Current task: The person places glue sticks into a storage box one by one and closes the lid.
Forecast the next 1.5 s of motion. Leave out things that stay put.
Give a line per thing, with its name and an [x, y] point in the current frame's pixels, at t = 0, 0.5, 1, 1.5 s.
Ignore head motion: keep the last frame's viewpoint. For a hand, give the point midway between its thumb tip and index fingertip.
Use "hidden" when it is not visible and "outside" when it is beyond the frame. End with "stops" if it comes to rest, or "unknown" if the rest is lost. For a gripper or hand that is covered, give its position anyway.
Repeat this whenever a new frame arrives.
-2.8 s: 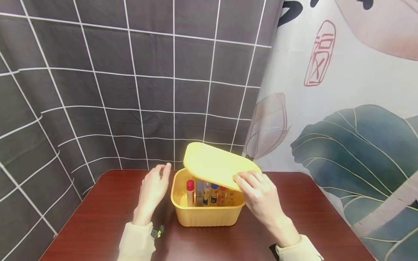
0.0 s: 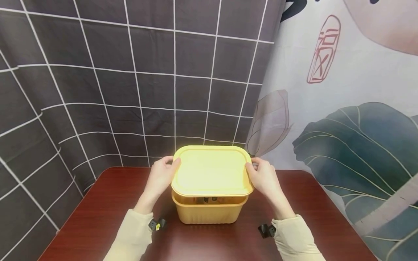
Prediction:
yellow plastic box lid: [212, 170] [211, 175] [210, 181] [209, 183]
left hand: [181, 159] [181, 169] [180, 176] [180, 176]
right hand: [251, 162] [250, 166] [247, 175] [246, 178]

